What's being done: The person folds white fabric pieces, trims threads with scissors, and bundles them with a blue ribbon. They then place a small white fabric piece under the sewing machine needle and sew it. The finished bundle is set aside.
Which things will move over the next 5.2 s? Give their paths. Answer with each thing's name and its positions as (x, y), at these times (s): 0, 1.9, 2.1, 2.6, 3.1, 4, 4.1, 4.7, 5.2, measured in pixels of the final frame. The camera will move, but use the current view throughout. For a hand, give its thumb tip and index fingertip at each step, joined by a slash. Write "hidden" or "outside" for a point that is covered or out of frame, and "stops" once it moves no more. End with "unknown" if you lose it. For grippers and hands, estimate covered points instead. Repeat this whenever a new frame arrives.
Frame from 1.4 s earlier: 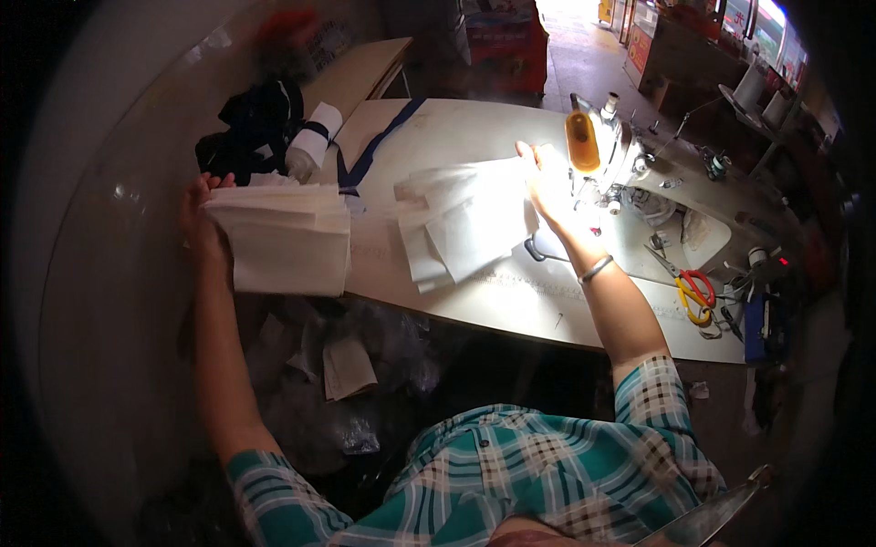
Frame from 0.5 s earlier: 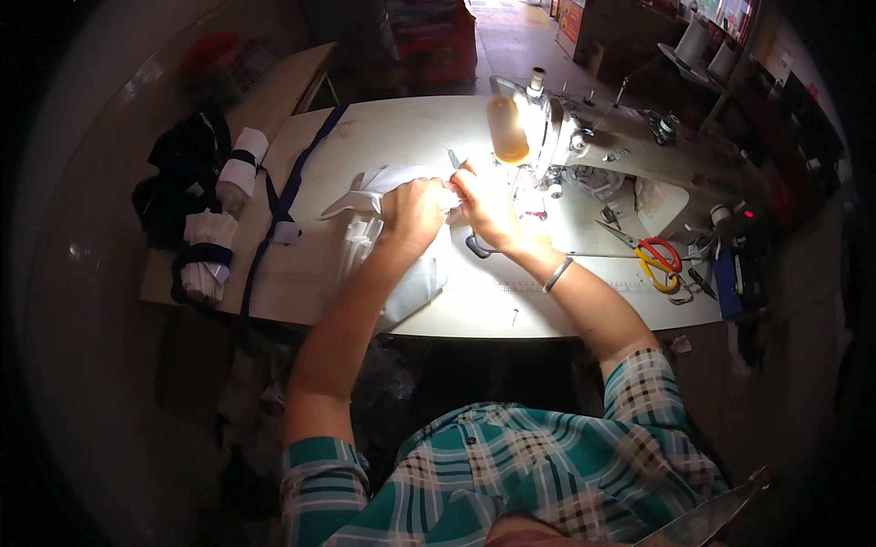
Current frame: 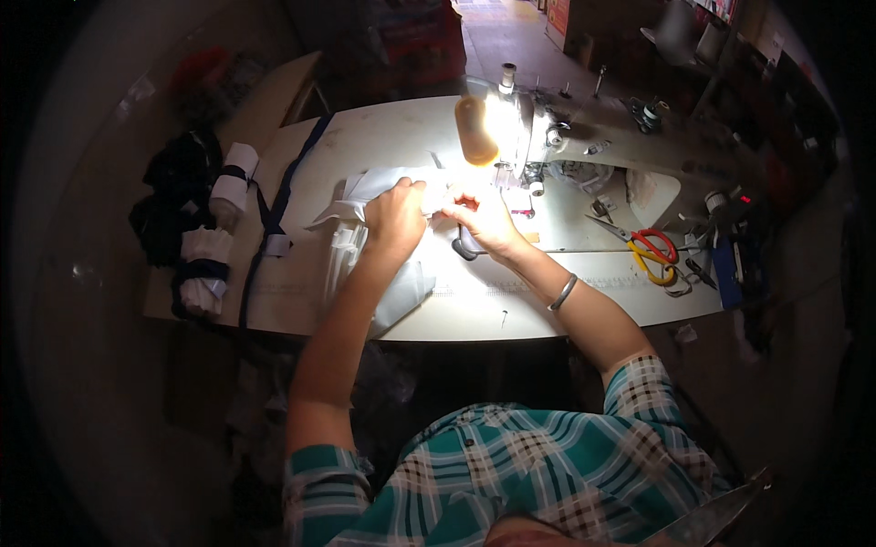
stack of white fabric pieces: (376, 191) (377, 189) (375, 189) (375, 190) (392, 191) (393, 226) stops
bunch of white fabric pieces: (394, 280) (392, 273) (393, 272) (392, 277) (407, 276) (345, 358) (346, 359) (341, 369) (348, 375)
red and yellow scissors: (643, 248) (518, 259) (510, 254) (494, 243) (492, 219) (457, 268) (461, 290) (458, 282) (415, 267)
small black thread snips: (699, 273) (503, 338) (504, 330) (507, 311) (551, 294) (506, 294) (511, 306) (478, 296) (447, 287)
left hand: (422, 208)/(420, 195) (437, 213)/(424, 188) (437, 213)/(423, 188) (436, 214)/(422, 191) (438, 202)/(400, 159) (276, 417)/(285, 405) (287, 423)/(291, 411) (308, 447)/(306, 430) (306, 451)/(310, 438)
right hand: (441, 202)/(442, 204) (508, 239)/(495, 275) (500, 235)/(488, 273) (488, 223)/(478, 259) (465, 215)/(467, 231) (438, 267)/(458, 293) (441, 288)/(463, 310) (443, 292)/(467, 303) (392, 280)/(429, 298)

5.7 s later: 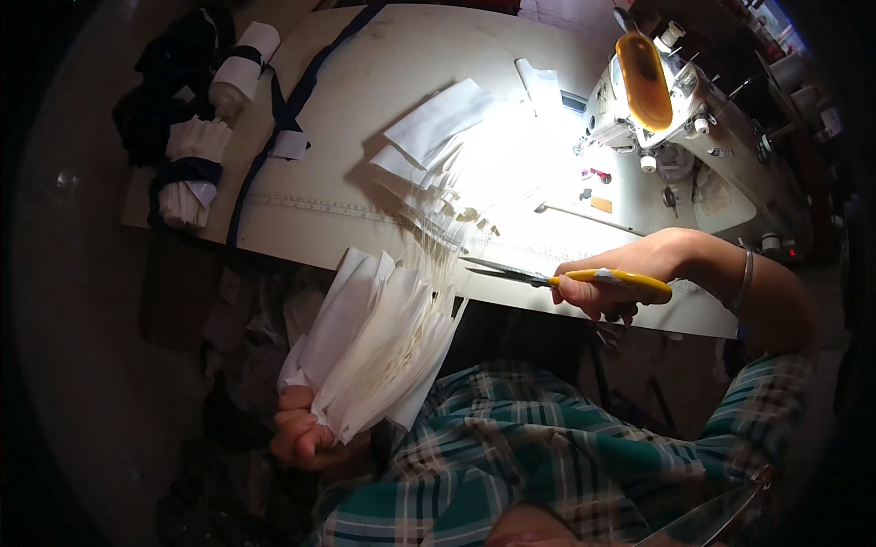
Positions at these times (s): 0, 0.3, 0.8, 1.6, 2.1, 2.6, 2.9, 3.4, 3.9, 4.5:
bunch of white fabric pieces: (372, 345) (378, 349) (386, 353) (372, 359) (379, 364) (352, 421) (410, 69) (487, 134) stops
red and yellow scissors: (575, 280) (532, 281) (506, 272) (582, 310) (535, 301) (615, 300) (671, 295) (612, 263) (570, 254) (552, 225)
small black thread snips: (586, 290) (591, 304) (598, 325) hidden hidden hidden hidden (676, 352) (647, 364) (619, 342)
left hand: (304, 446)/(309, 419) (320, 450)/(325, 424) (327, 451)/(332, 427) (310, 464)/(319, 435) (328, 460)/(324, 428) (220, 430)/(238, 404) unknown
right hand: (554, 288)/(568, 307) (505, 275)/(533, 309) (480, 270)/(522, 308) (565, 315)/(579, 339) (509, 298)/(539, 322) (617, 294)/(579, 307) (660, 276)/(600, 286) (597, 228)/(525, 265) (559, 213)/(517, 251) (502, 204)/(508, 211)

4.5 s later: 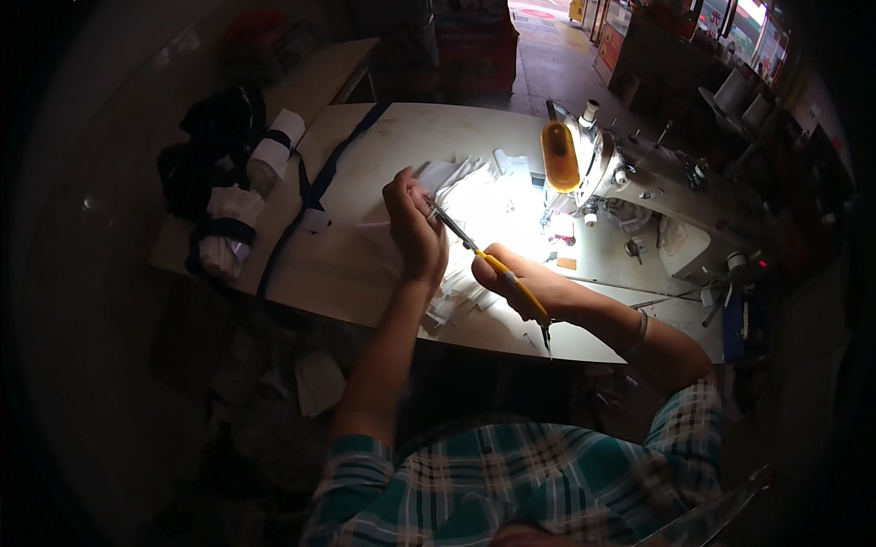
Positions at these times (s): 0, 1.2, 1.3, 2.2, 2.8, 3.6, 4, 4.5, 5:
stack of white fabric pieces: (465, 260) (465, 260) (465, 260) (465, 260) (465, 260) (465, 260) (438, 258) (438, 254) (451, 252)
bunch of white fabric pieces: (463, 216) (471, 216) (473, 216) (471, 212) (480, 225) (437, 227) hidden hidden hidden
red and yellow scissors: (493, 265) (494, 275) (490, 275) (487, 291) (657, 305) stops
small black thread snips: (546, 338) (521, 350) (520, 347) hidden hidden (681, 337) stops
left hand: (425, 192)/(411, 171) (430, 198)/(389, 167) (435, 199)/(393, 168) (436, 206)/(392, 173) (466, 229)/(457, 187) (409, 259)/(415, 221) (364, 283)/(362, 224) (292, 222)/(295, 213) (368, 226)/(388, 204)
right hand: (471, 263)/(483, 272) (470, 272)/(481, 289) (467, 271)/(478, 283) (472, 318)/(489, 292) (658, 320)/(665, 289) (520, 274)/(496, 240) (449, 289)/(416, 217) (453, 290)/(415, 221) (542, 295)/(541, 266)

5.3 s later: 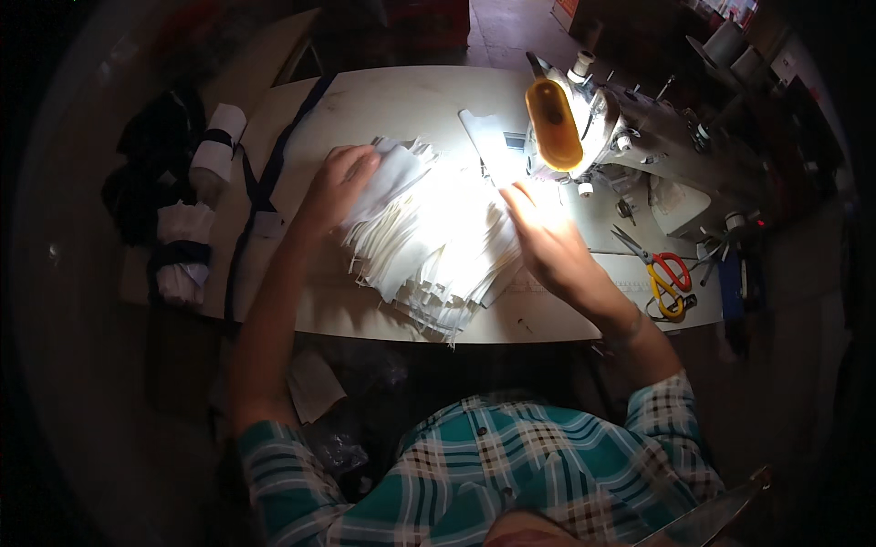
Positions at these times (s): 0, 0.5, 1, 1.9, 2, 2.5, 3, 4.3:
stack of white fabric pieces: (435, 235) (441, 245) (439, 254) (419, 243) (420, 239) (392, 233) (411, 266) (411, 266)
long dark blue ribbon: (260, 197) (260, 197) (260, 197) (260, 197) (260, 197) (260, 197) (306, 195) (302, 196)
small folded white fabric piece: (485, 138) (469, 145) (396, 224) (368, 258) (370, 257) (330, 271) (330, 271) (329, 239)
left hand: (373, 163)/(370, 152) (391, 189)/(374, 176) (354, 196)/(351, 199) (355, 204)/(337, 202) (354, 203)/(337, 204) (288, 172)/(275, 165) (365, 157)/(362, 147) (353, 293)/(338, 281)
right hand: (518, 216)/(508, 193) (466, 137)/(474, 119) (442, 209)/(455, 185) (408, 211)/(433, 201) (424, 201)/(447, 183) (425, 197)/(439, 178) (468, 210)/(480, 171) (368, 184)/(380, 198)

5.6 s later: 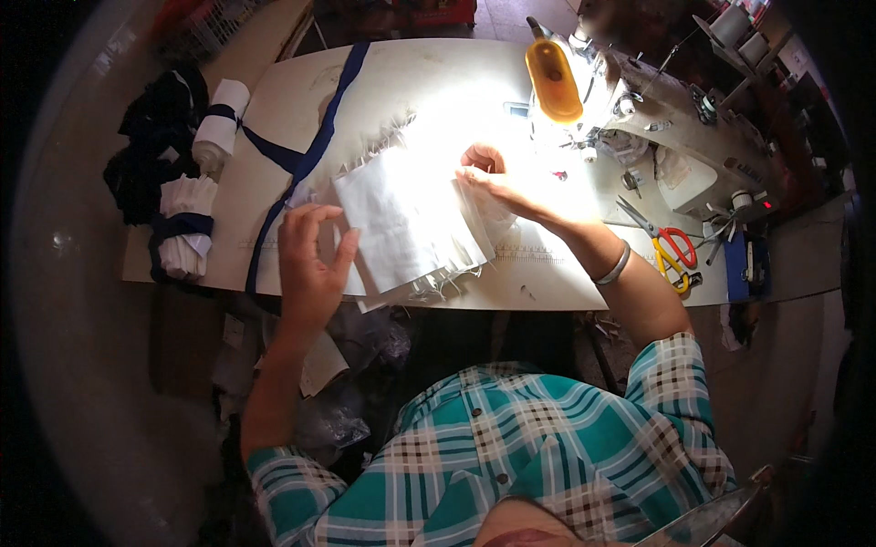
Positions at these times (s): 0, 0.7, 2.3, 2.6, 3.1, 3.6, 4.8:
stack of white fabric pieces: (411, 219) (404, 215) (324, 166) (320, 171) (341, 189) (358, 209) (370, 199)
long dark blue ribbon: (304, 167) (304, 167) (345, 74) (339, 72) (348, 118) (310, 108) (314, 138)
left hand: (350, 233)/(331, 212) (359, 210)/(330, 182) (267, 188)/(274, 209) (281, 263)/(272, 255) (308, 191)/(299, 192) (318, 182)/(310, 168) (250, 159)/(254, 153)
right hand: (456, 175)/(463, 174) (401, 151)/(407, 138) (325, 102)/(349, 100) (344, 103)/(354, 96) (363, 139)/(353, 134) (303, 137)/(297, 143) (338, 65)/(330, 111)

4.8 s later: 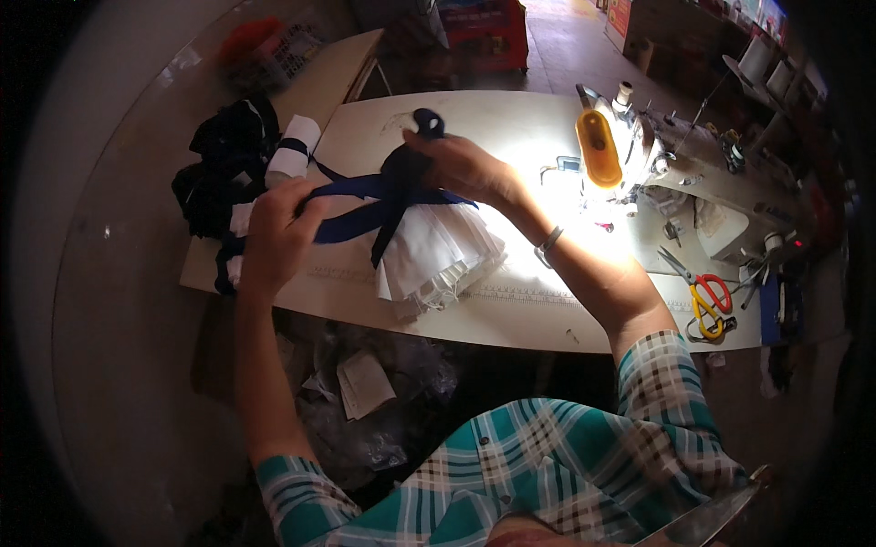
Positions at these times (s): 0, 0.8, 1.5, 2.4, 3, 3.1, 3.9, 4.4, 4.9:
stack of white fabric pieces: (435, 246) (435, 246) (429, 245) (447, 255) (441, 236) (440, 234) (443, 254) (448, 257) (463, 272)
long dark blue ribbon: (390, 189) (427, 223) (434, 235) (463, 250) (432, 216) (438, 218) (435, 237) (461, 247) (462, 261)
left hand: (328, 200)/(330, 195) (300, 308)/(309, 332) (446, 310)/(434, 324) (425, 289)/(439, 303) (415, 288)/(410, 259) (420, 288)/(413, 255) (381, 265)/(376, 255) (400, 250)/(402, 255) (434, 241)/(437, 242)
right hand: (407, 121)/(399, 162) (489, 146)/(483, 156) (431, 178)/(432, 168) (397, 215)/(395, 214) (442, 173)/(444, 176) (483, 152)/(488, 167) (449, 193)/(460, 223) (322, 241)/(327, 250) (479, 243)/(485, 228)

